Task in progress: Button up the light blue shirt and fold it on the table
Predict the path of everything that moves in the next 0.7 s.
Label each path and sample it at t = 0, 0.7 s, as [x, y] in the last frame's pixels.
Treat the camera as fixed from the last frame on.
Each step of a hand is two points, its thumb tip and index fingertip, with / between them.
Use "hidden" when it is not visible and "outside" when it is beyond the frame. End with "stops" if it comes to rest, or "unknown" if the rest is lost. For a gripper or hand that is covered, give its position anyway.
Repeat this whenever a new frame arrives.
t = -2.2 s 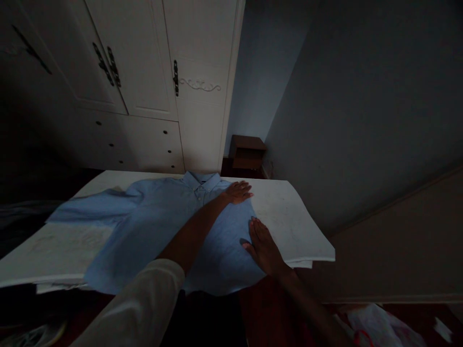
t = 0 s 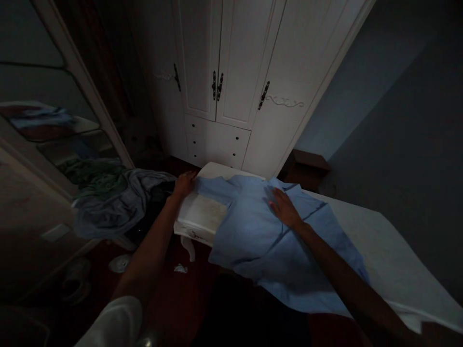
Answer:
left hand: [196, 180]/[199, 177] [229, 178]/[229, 180]
right hand: [269, 204]/[269, 191] [270, 208]/[268, 202]

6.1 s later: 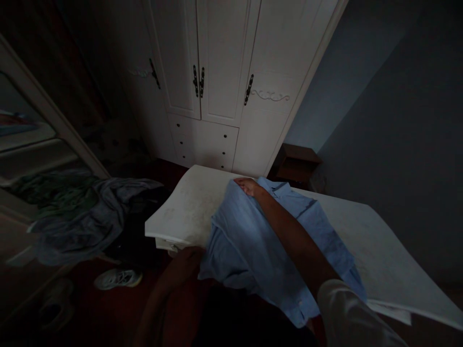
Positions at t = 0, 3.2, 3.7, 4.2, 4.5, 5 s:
left hand: [205, 252]/[203, 266] [212, 221]/[218, 212] [214, 225]/[220, 223] [216, 213]/[215, 216] [217, 207]/[216, 219] [224, 212]/[213, 220]
right hand: [234, 181]/[233, 182] [228, 173]/[228, 172] unknown

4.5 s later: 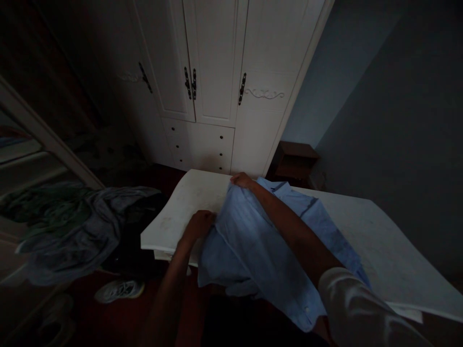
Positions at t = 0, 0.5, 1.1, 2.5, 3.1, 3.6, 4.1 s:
light blue button-up shirt: [275, 243] [275, 244] [279, 248] [283, 258] [282, 252] [288, 263] [281, 252]
left hand: [216, 213]/[215, 225] [223, 218]/[212, 227] [219, 220]/[209, 226] [210, 253]/[204, 257] [211, 253]/[202, 255] [207, 263]/[206, 263] [210, 274]/[207, 269]
right hand: [233, 183]/[231, 183] [240, 196]/[240, 185] [313, 323]/[308, 325] unknown

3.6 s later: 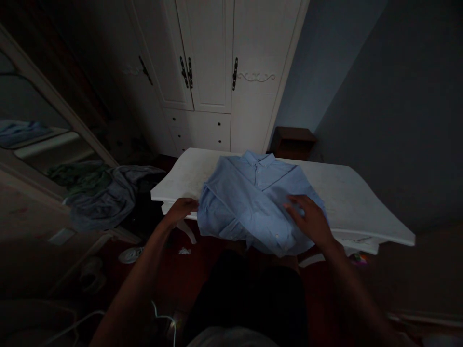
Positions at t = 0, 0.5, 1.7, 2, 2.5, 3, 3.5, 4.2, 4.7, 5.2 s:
left hand: [199, 204]/[199, 207] [201, 211]/[200, 212] [191, 229]/[190, 237] [197, 235]/[197, 241] [194, 251]/[194, 253] [187, 247]/[187, 251] [194, 235]/[197, 246] [224, 158]/[222, 158] [228, 153]/[219, 155] [225, 151]/[223, 150]
right hand: [286, 207]/[286, 198] [263, 179]/[269, 174] [262, 178]/[269, 173] [262, 178]/[268, 173] [262, 177]/[268, 173] [262, 177]/[269, 173] [268, 173]/[267, 174] [299, 169]/[302, 173] unknown

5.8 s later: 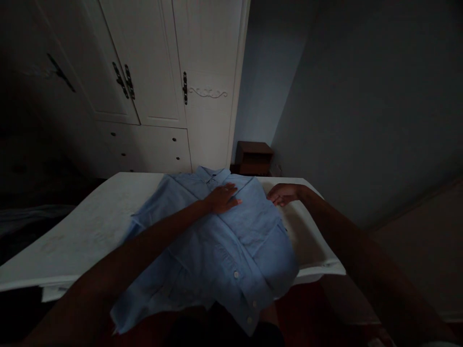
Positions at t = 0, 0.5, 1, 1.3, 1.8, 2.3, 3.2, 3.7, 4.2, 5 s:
light blue button-up shirt: [212, 236] [210, 238] [209, 239] [209, 239] [210, 241] [207, 243] [212, 248] [210, 242] [204, 247] [207, 253]
left hand: [239, 201]/[237, 189] [236, 206]/[239, 194] [238, 208]/[238, 194] [236, 205]/[238, 194] [253, 222]/[256, 206] [257, 230]/[258, 213] [257, 230]/[258, 212] [257, 226]/[257, 215] [138, 265]/[146, 250] [101, 310]/[102, 307]
right hand: [268, 202]/[268, 202] [280, 224]/[274, 216] [277, 217]/[278, 212] [275, 220]/[281, 223] [293, 265]/[305, 262] [299, 303]/[298, 290] [301, 322]/[310, 318] [300, 333]/[309, 337] [267, 275]/[267, 277] [245, 282]/[239, 248]

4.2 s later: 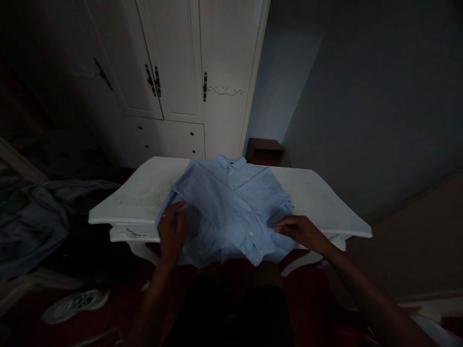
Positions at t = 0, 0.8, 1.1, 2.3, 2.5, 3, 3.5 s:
light blue button-up shirt: [228, 205] [229, 212] [225, 215] [227, 210] [227, 210] [226, 218] [229, 221]
left hand: [185, 210]/[187, 203] [159, 239]/[156, 241] [146, 240]/[143, 243] [175, 268]/[173, 265] [170, 271]/[168, 273] [155, 288]/[152, 280] unknown
right hand: [275, 228]/[275, 232] [258, 236]/[253, 213] [266, 243]/[264, 212] [289, 260]/[290, 246] [286, 258]/[286, 248] [294, 291]/[290, 286] [300, 308]/[297, 278]

